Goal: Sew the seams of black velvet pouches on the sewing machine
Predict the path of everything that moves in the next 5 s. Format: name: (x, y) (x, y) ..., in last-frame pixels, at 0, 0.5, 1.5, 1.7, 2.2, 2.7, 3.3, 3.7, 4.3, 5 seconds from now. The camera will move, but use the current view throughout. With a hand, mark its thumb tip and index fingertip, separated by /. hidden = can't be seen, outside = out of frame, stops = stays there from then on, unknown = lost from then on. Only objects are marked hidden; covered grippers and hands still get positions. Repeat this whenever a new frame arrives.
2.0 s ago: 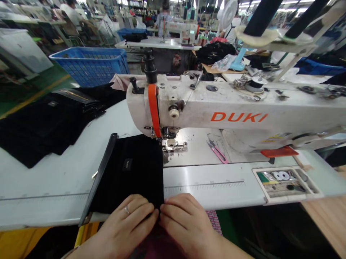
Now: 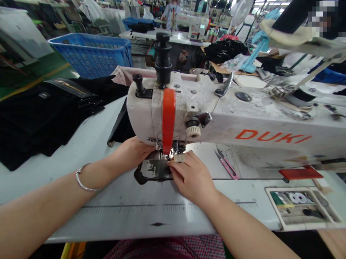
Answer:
black velvet zipper pouch: (124, 126) (110, 190) (118, 186) (118, 187) (123, 158) (124, 139) (123, 142) (124, 140) (121, 134) (124, 136)
left hand: (153, 148)/(158, 150) (153, 170)/(161, 163) (158, 232)/(166, 201) (157, 221)/(168, 200) (157, 186)/(164, 175) (156, 167)/(163, 160) (158, 166)/(162, 165) (158, 163)/(162, 162) (157, 154)/(159, 156) (156, 154)/(160, 157)
right hand: (173, 166)/(168, 166) (179, 159)/(177, 160) (174, 207)/(178, 218) (175, 205)/(176, 212) (171, 181)/(165, 177) (176, 169)/(167, 164) (169, 169)/(167, 167) (171, 167)/(165, 167) (172, 165)/(165, 162) (174, 164)/(166, 164)

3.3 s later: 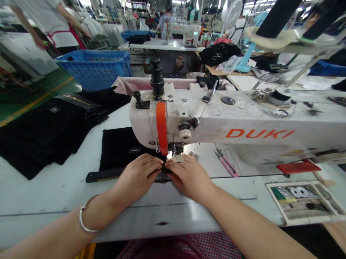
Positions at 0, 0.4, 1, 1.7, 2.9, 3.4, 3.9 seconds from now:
black velvet zipper pouch: (126, 147) (127, 146) (125, 140) (128, 142) hidden hidden hidden
left hand: (161, 168)/(164, 167) (161, 165)/(164, 165) (159, 157)/(161, 159) (158, 158)/(162, 160) unknown
right hand: (171, 170)/(169, 169) (172, 169)/(168, 169) (174, 167)/(167, 165) (176, 166)/(168, 167) (178, 167)/(169, 164) (171, 191)/(158, 186) (168, 190)/(156, 186)

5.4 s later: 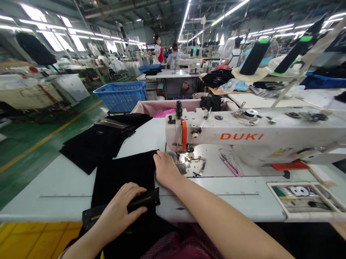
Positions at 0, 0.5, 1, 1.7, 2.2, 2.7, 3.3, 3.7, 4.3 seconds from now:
black velvet zipper pouch: (125, 186) (139, 199) (143, 209) (146, 216) (149, 219) (147, 218) (144, 206) (151, 179) (149, 175)
left hand: (144, 206)/(145, 194) (139, 176)/(141, 169) (136, 186)/(140, 176) (144, 194)/(143, 195) (147, 196)/(149, 189) (145, 194)/(148, 188) (167, 170)/(165, 171) unknown
right hand: (159, 163)/(153, 158) (163, 190)/(161, 188) (166, 191)/(165, 194) (156, 199)/(157, 193) (162, 198)/(159, 199) (160, 196)/(161, 199) (172, 187)/(161, 182) (181, 173)/(175, 169) (181, 175)/(177, 172)

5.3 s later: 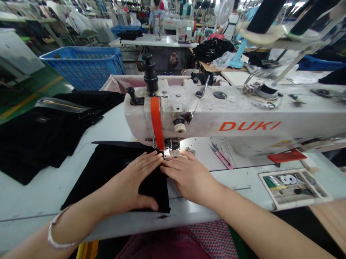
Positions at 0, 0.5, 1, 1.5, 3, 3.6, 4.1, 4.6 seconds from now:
black velvet zipper pouch: (120, 176) (121, 176) (121, 176) (122, 176) (125, 162) (124, 155) (122, 139) (121, 130)
left hand: (160, 196)/(163, 161) (146, 192)/(155, 177) (141, 187)/(148, 172) (146, 197)/(160, 190) (155, 196)/(165, 190) (157, 186)/(165, 184) (157, 161)/(163, 161) (156, 149)/(159, 151)
right hand: (175, 175)/(163, 169) (169, 168)/(173, 168) (165, 208)/(162, 208) (166, 213)/(164, 213) (171, 202)/(165, 200) (170, 195)/(163, 188) (168, 175)/(163, 168) (169, 168)/(163, 165)

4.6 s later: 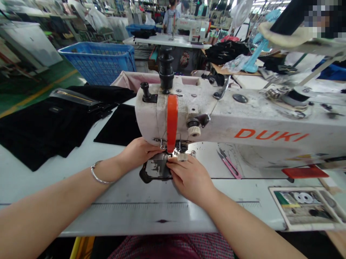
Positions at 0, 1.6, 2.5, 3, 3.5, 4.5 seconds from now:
black velvet zipper pouch: (128, 127) (141, 209) (130, 205) (133, 210) (135, 208) (133, 203)
left hand: (160, 149)/(163, 151) (159, 173)/(168, 162) (107, 196)/(96, 171) (101, 235)/(93, 184) outside outside
right hand: (172, 170)/(166, 167) (173, 178)/(165, 172) (159, 189)/(162, 174) outside/(167, 253) outside outside

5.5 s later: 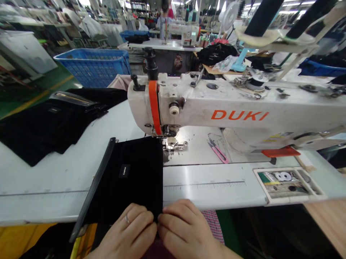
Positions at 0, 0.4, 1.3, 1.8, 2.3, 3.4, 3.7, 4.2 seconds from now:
black velvet zipper pouch: (131, 178) (133, 161) (134, 134) (128, 124) (127, 123) (123, 182) (124, 181) (124, 179)
left hand: (150, 232)/(157, 232) (147, 208)/(159, 206) (152, 162)/(161, 163) (153, 144)/(160, 147) unknown
right hand: (161, 232)/(152, 237) (160, 206)/(156, 204) (166, 170)/(160, 163) (167, 158)/(163, 152) (169, 155)/(165, 154) (168, 164)/(166, 167) (170, 174)/(167, 178) (167, 182)/(166, 183)

